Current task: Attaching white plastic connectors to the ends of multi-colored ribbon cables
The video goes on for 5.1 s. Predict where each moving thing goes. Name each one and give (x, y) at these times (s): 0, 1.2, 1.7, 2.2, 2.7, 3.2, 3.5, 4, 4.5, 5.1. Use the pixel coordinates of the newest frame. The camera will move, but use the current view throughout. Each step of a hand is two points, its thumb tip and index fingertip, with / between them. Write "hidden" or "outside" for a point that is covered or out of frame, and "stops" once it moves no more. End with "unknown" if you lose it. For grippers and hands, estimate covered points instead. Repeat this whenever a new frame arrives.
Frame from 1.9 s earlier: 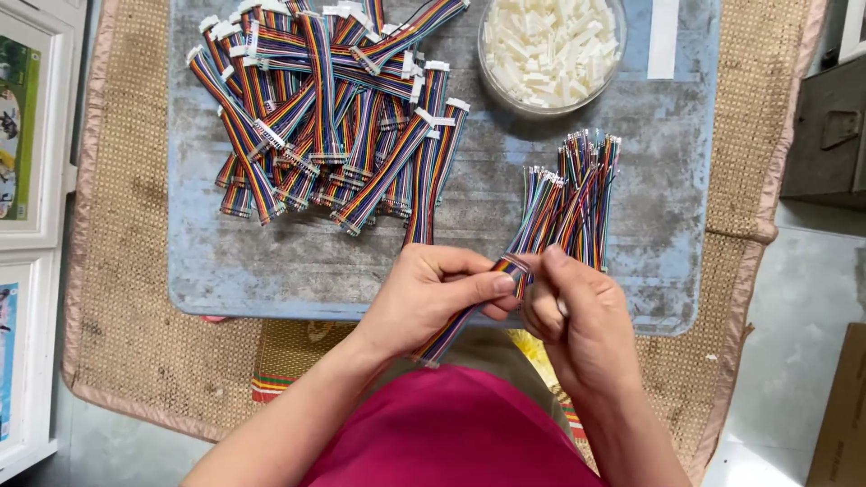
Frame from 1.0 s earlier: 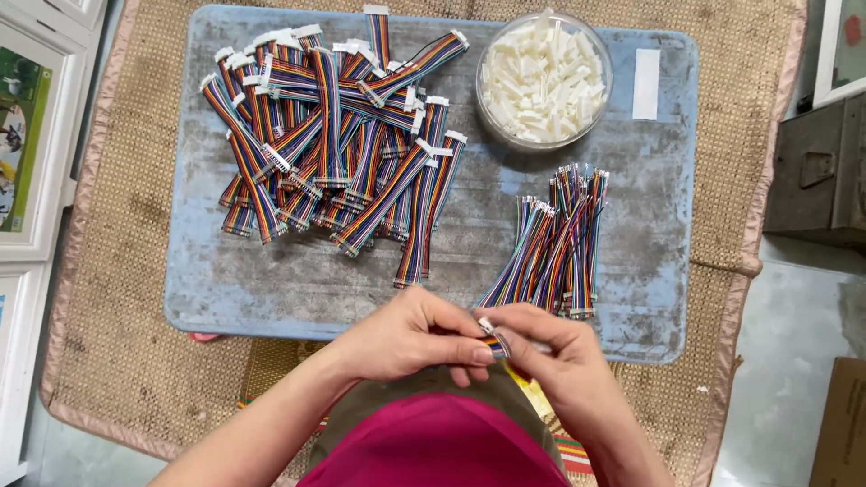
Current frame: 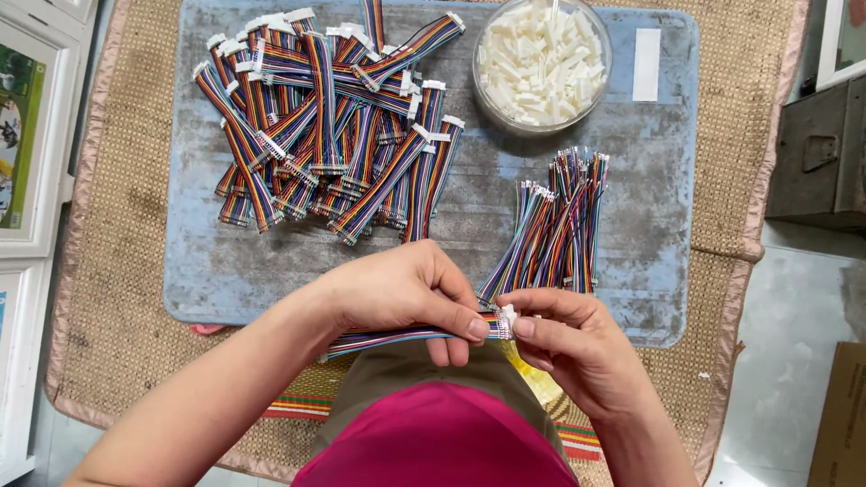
rainbow ribbon cable: (413, 335) (419, 324) (422, 319) (423, 302) (417, 278) (419, 293) (424, 293) (390, 175) (369, 150) (369, 150)
white plastic connector: (509, 321) (507, 305) (506, 313) (498, 302) (503, 290) (499, 300) (505, 301) (453, 147) (419, 104) (419, 104)
left hand: (485, 336)/(476, 347) (494, 321)/(480, 335) (486, 321)/(472, 348) (490, 308)/(466, 334) (481, 299)/(482, 295) (474, 296)/(456, 305) (476, 293)/(460, 301) (423, 163)/(421, 161) (514, 305)/(485, 276) (508, 322)/(524, 325)
right hand: (516, 329)/(501, 305) (509, 314)/(507, 296) (505, 322)/(506, 306) (500, 309)/(500, 297) (508, 301)/(506, 285) (503, 309)/(495, 292) (504, 309)/(498, 291) (577, 262)/(569, 243) (536, 294)/(527, 284) (503, 324)/(489, 326)

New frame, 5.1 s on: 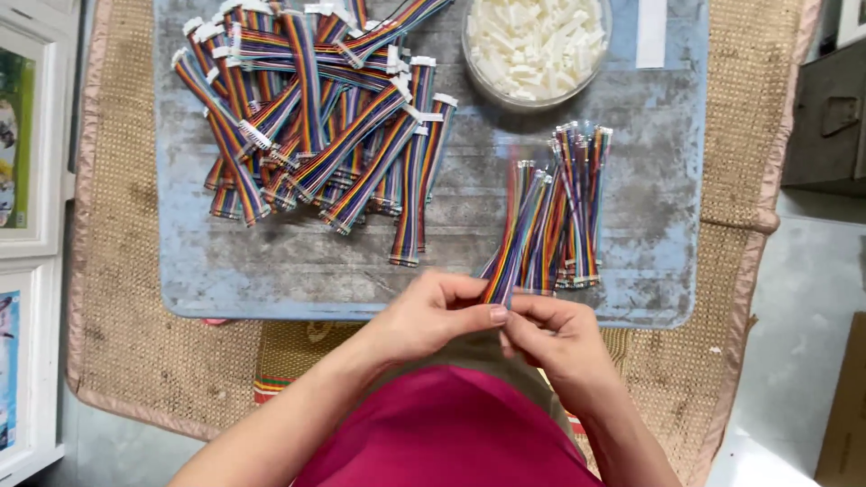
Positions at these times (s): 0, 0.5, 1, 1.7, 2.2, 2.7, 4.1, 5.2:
rainbow ribbon cable: (511, 250) (483, 261) (488, 275) (471, 337) (469, 335) (463, 318) (444, 350) (414, 343)
white plastic connector: hidden hidden hidden hidden hidden hidden (521, 304) (511, 324)
left hand: (504, 317)/(522, 318) (495, 259)/(515, 247) (492, 198)/(517, 194) (536, 299)/(526, 327) (521, 298)/(529, 317) (513, 289)/(520, 300) (498, 338)/(500, 353) (485, 346)/(477, 357)
right hand: (502, 316)/(487, 318) (501, 343)/(515, 363) (498, 365)/(505, 388) (543, 266)/(526, 272) (549, 278)/(510, 267) (539, 276)/(505, 262) (521, 319)/(513, 296) (520, 333)/(504, 313)

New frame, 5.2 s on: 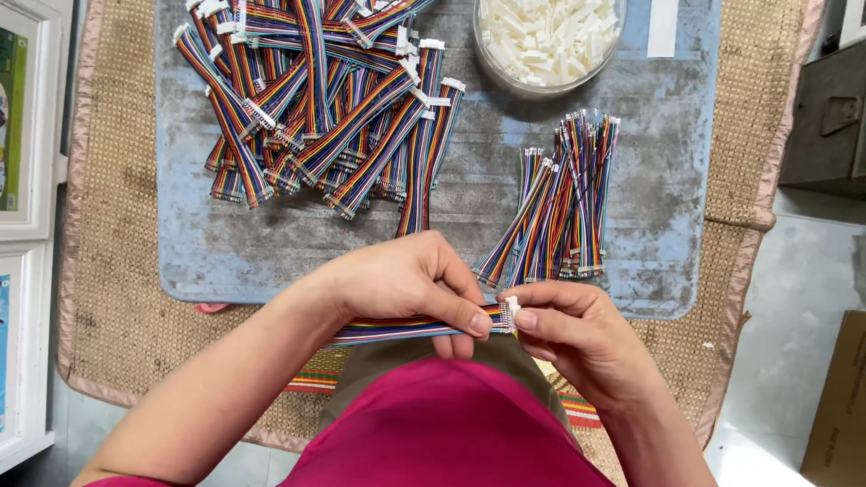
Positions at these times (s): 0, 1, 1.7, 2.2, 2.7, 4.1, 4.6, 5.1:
rainbow ribbon cable: (417, 327) (414, 319) (421, 309) (426, 298) (424, 289) (338, 121) stops
rainbow ribbon cable: hidden hidden hidden hidden hidden (509, 214) (501, 195) (461, 242)
white plastic connector: (511, 313) (511, 313) (510, 300) (512, 294) (507, 272) (401, 76) stops
left hand: (488, 332)/(479, 342) (492, 330)/(479, 337) (498, 311)/(478, 328) (497, 300)/(471, 322) (489, 277)/(471, 293) (501, 248)/(508, 241) (512, 262)/(518, 253) (462, 169)/(476, 175)
right hand: (521, 320)/(505, 301) (518, 321)/(512, 306) (512, 311)/(514, 298) (512, 304)/(515, 292) (510, 281)/(511, 272) (522, 272)/(487, 288) (504, 272)/(497, 274) (476, 317)/(480, 319)

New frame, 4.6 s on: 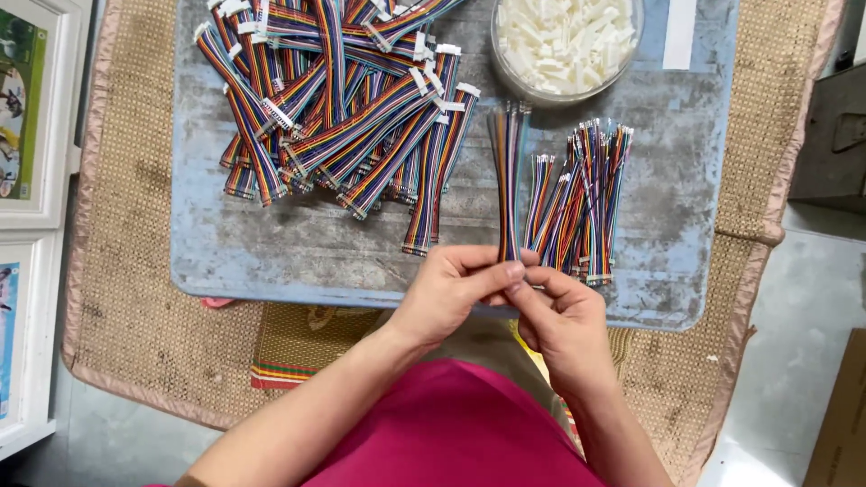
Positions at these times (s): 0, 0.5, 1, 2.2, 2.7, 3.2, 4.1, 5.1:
rainbow ribbon cable: (510, 203) (470, 248) (464, 310) (447, 316) (448, 315) (438, 308) (418, 331) (415, 317)
white plastic connector: hidden hidden hidden hidden hidden hidden (483, 294) (509, 308)
left hand: (519, 270)/(526, 260) (473, 176)/(487, 182) (514, 271)/(519, 273) (495, 277)/(499, 287) (495, 280)/(498, 282) (486, 267)/(491, 270) (470, 321)/(481, 327) (479, 316)/(472, 330)
right hand: (511, 279)/(504, 280) (482, 323)/(485, 325) (518, 242)/(510, 241) (510, 242)/(484, 262) (516, 246)/(497, 287) (516, 255)/(496, 229) (498, 302)/(499, 287) (517, 314)/(504, 293)

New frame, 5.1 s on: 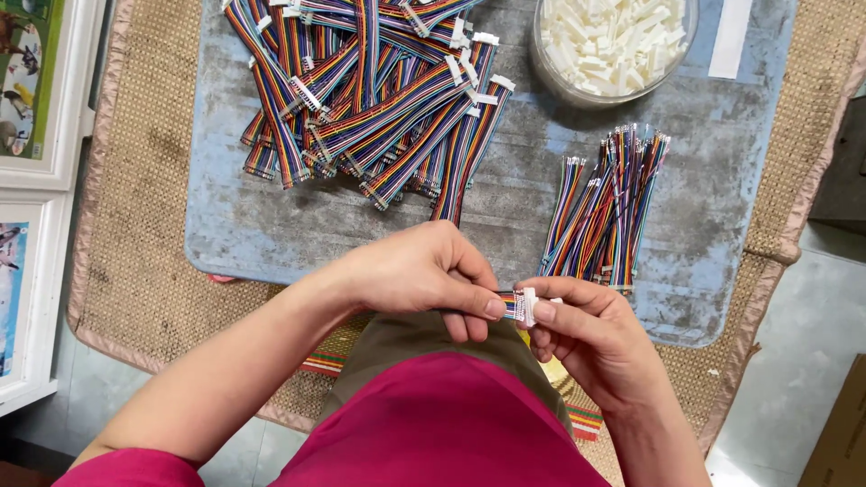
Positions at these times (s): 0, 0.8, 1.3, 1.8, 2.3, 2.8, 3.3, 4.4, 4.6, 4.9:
rainbow ribbon cable: (433, 308) (432, 312) (434, 309) (436, 305) (437, 300) (427, 289) (419, 182) (407, 182) stops
rainbow ribbon cable: hidden hidden hidden hidden hidden hidden hidden (641, 265) (861, 338) (607, 239)
white plastic connector: (529, 306) (525, 305) (523, 306) (526, 300) (520, 295) (517, 288) (481, 141) (436, 116) stops
left hand: (503, 312)/(493, 326) (504, 315)/(489, 328) (504, 315)/(489, 325) (501, 305)/(491, 330) (505, 296)/(480, 315) (501, 292)/(477, 306) (462, 165)/(471, 166) (604, 237)/(605, 233) (587, 215)/(595, 217) (598, 316)/(619, 303)
right hand: (538, 313)/(524, 290) (532, 316)/(523, 290) (531, 318)/(524, 298) (526, 315)/(531, 299) (519, 307)/(522, 293) (514, 296)/(516, 286) (585, 266)/(578, 260) (668, 363)/(639, 348) (773, 396)/(727, 353) (592, 314)/(595, 359)

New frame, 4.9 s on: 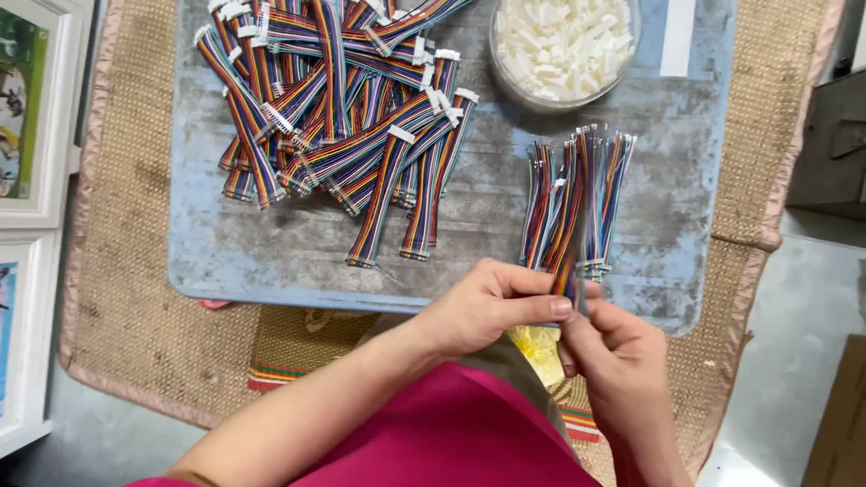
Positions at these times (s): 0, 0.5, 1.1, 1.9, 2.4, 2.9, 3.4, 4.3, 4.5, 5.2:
rainbow ribbon cable: (574, 237) (544, 234) (486, 323) (480, 325) (451, 328) (444, 347) (432, 329) stops
white plastic connector: hidden hidden hidden hidden (536, 284) (518, 319) (526, 322) (526, 325) (522, 324) (517, 318)
left hand: (568, 311)/(590, 297) (548, 269)/(566, 274) (552, 289)/(549, 299) (535, 297)/(536, 306) (508, 317)/(513, 325) (506, 349)/(513, 355) (502, 337)/(497, 347) (504, 337)/(494, 351) (502, 338)/(491, 351) (502, 329)/(487, 345)
right hand: (566, 310)/(572, 354) (530, 318)/(546, 355) (583, 259)/(552, 289) (558, 262)/(567, 326) (536, 304)/(536, 242) (524, 336)/(514, 272) (535, 326)/(515, 303) (536, 335)/(518, 303) (535, 334)/(517, 311) (516, 330)/(516, 316)

